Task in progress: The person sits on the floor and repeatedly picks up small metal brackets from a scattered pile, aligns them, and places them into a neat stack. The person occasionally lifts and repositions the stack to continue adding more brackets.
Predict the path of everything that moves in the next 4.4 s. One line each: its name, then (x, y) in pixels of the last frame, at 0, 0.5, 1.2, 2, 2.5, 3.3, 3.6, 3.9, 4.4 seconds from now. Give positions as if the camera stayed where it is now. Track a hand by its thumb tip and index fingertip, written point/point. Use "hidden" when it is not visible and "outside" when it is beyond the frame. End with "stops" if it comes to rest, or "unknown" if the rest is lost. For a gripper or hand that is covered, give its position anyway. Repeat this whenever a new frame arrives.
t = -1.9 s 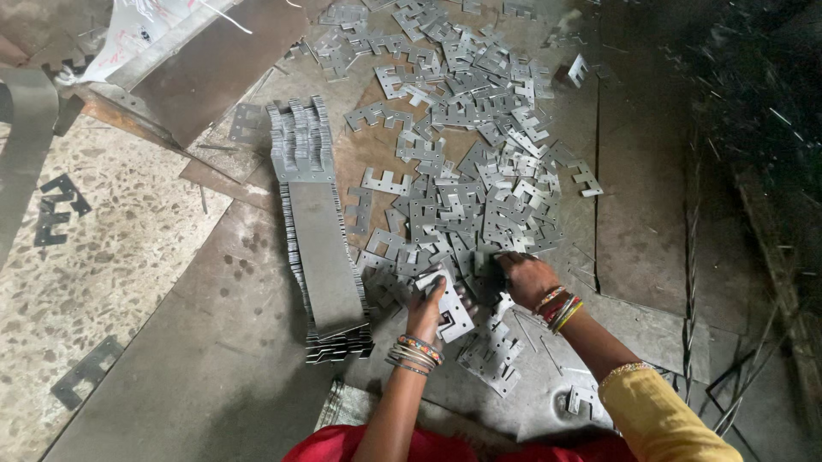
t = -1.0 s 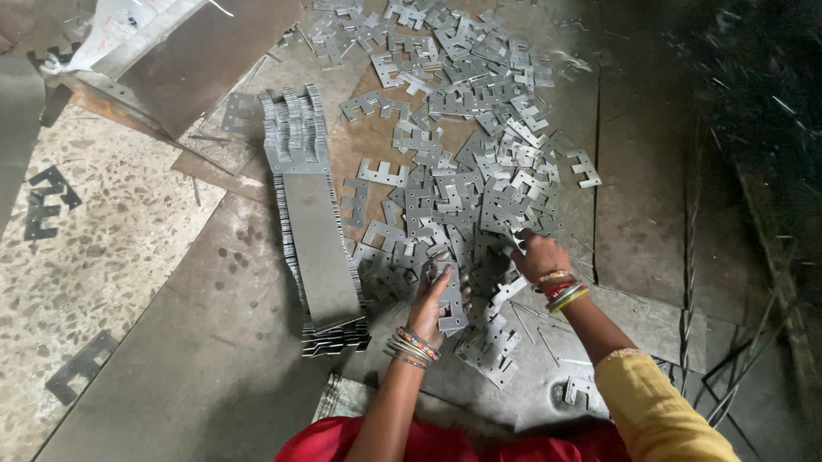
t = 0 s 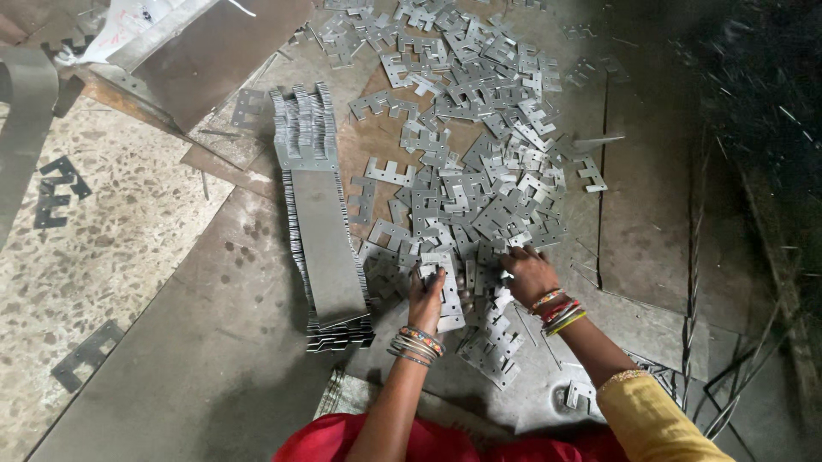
left hand: (441, 271)/(433, 259) (435, 260)/(423, 253) (442, 263)/(417, 260) (426, 265)/(446, 275) (436, 267)/(450, 272) (410, 264)/(456, 270) (413, 264)/(449, 274) (416, 264)/(423, 258) (409, 260)/(417, 256)
right hand: (507, 278)/(499, 257) (508, 295)/(504, 270) (510, 290)/(509, 269) (516, 267)/(518, 240) (532, 276)/(520, 251) (512, 246)/(508, 232) (473, 249)/(500, 235) (508, 263)/(515, 254) (515, 268)/(493, 248)

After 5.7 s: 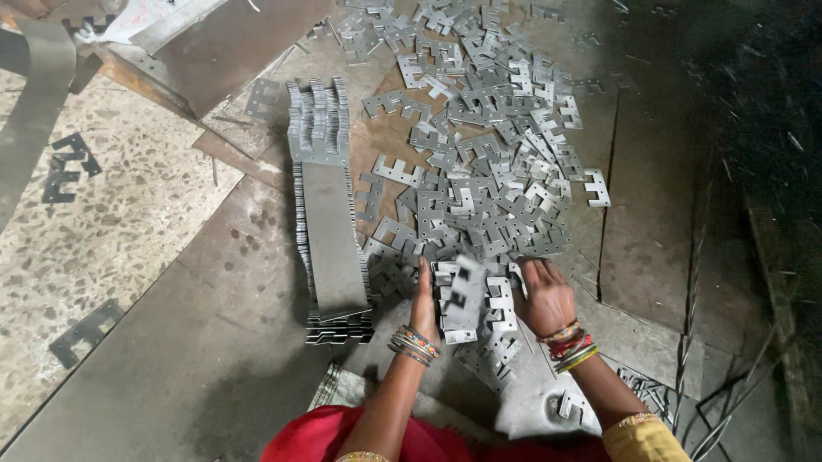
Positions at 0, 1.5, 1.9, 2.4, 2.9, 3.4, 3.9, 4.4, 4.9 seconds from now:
bunch of E-shaped metal brackets: (457, 302) (450, 299) (451, 302) (447, 301) (446, 297) stops
left hand: (422, 263)/(455, 270) (421, 258)/(439, 256) (452, 279)/(452, 270) (445, 272)/(432, 267) (451, 283)/(445, 277) (449, 278)/(413, 274) (443, 273)/(420, 268) (440, 261)/(449, 266) (442, 268)/(427, 256)
right hand: (516, 279)/(522, 259) (477, 290)/(469, 270) (487, 300)/(483, 270) (517, 280)/(515, 271) (486, 211)/(481, 189) (499, 209)/(494, 194) (485, 219)/(456, 195) (487, 256)/(483, 228) (511, 228)/(508, 214)

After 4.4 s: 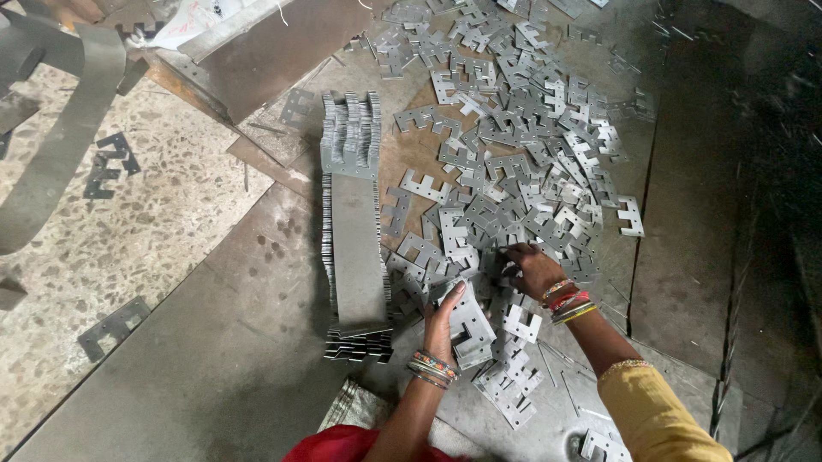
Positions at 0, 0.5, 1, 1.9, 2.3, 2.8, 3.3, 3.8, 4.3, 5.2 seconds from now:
left hand: (460, 286)/(469, 291) (462, 292)/(446, 278) (448, 286)/(446, 286) (466, 293)/(459, 281) (454, 288)/(463, 283) (453, 284)/(462, 277) (457, 294)/(466, 290) (456, 293)/(451, 283) (470, 302)/(470, 296) (458, 291)/(463, 285)
right hand: (507, 281)/(504, 253) (534, 255)/(531, 240) (516, 288)/(518, 268) (542, 312)/(539, 296) (518, 292)/(519, 270) (533, 303)/(525, 280) (503, 300)/(490, 273) (530, 292)/(523, 274) (523, 285)/(510, 262) (514, 297)/(533, 278)

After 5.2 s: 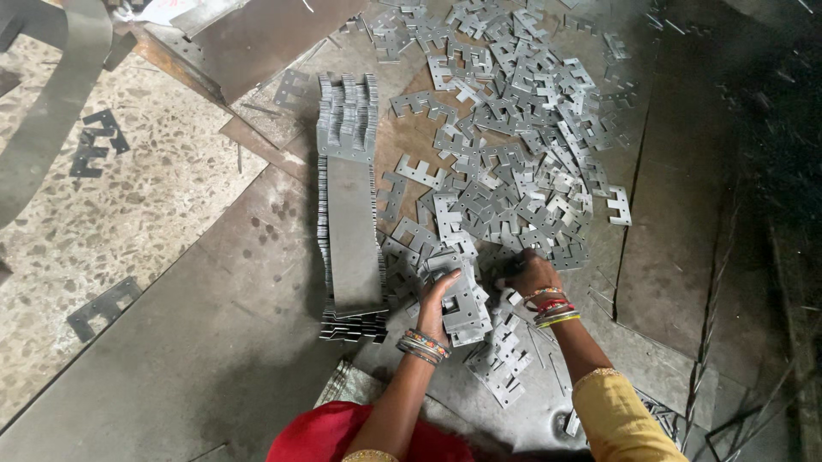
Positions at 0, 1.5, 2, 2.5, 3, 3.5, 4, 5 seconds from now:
bunch of E-shaped metal brackets: (462, 302) (465, 310) (462, 300) (462, 300) (461, 304) (460, 312) (441, 315) (363, 261)
left hand: (453, 274)/(457, 268) (450, 275)/(467, 280) (441, 271)/(458, 273) (439, 268)/(453, 270) (440, 265)/(457, 265) (444, 275)/(460, 278) (424, 280)/(448, 280) (348, 280)/(343, 222)
right hand: (505, 282)/(523, 264) (543, 263)/(554, 237) (536, 245)/(543, 230) (520, 292)/(527, 280) (489, 292)/(486, 275) (487, 257)/(486, 234) (488, 317)/(471, 303) (370, 290)/(382, 261)

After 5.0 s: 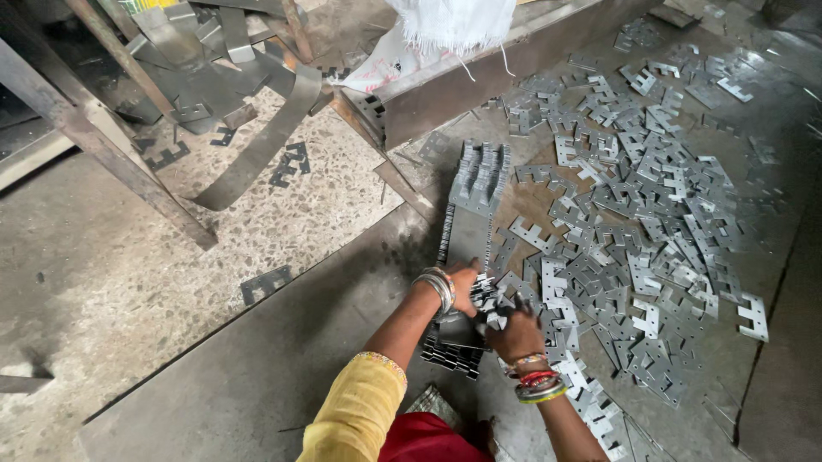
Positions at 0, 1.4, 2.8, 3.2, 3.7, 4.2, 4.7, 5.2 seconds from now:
bunch of E-shaped metal brackets: (488, 302) (468, 311) (480, 208) (482, 214) stops
left hand: (469, 316)/(473, 265) (444, 274)/(450, 260) (498, 334)/(456, 252) (475, 242)/(435, 175) (501, 230)/(450, 176) (591, 342)/(561, 307) (569, 314)/(554, 301) (540, 281)/(540, 301)
right hand: (485, 331)/(500, 308) (468, 339)/(501, 282) (477, 241)/(516, 186) (491, 251)/(525, 202) (518, 262)/(543, 223) (648, 424)/(656, 404) (556, 375)/(551, 350) (597, 318)/(590, 311)

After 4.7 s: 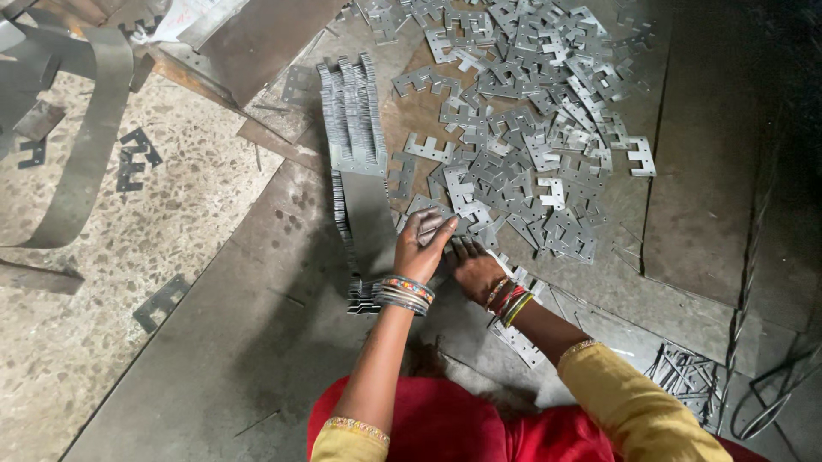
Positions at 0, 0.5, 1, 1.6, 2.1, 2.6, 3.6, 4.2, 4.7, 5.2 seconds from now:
bunch of E-shaped metal brackets: (434, 226) (430, 236) (427, 232) (421, 238) (418, 242) (429, 248) (428, 248) (432, 241) (428, 236) (429, 232)
left hand: (453, 225)/(439, 216) (419, 201)/(431, 218) (419, 209)/(423, 208) (404, 194)/(406, 190) (416, 210)/(413, 206) (427, 214)/(429, 209) (416, 204)/(436, 215) (425, 204)/(432, 206) (394, 200)/(437, 208) (387, 194)/(440, 207)
right hand: (468, 280)/(459, 260) (481, 219)/(474, 213) (462, 247)/(460, 225) (467, 212)/(463, 197) (464, 234)/(472, 214) (462, 203)/(480, 191) (496, 202)/(480, 184) (507, 202)/(502, 190) (489, 201)/(523, 187) (469, 218)/(478, 191)

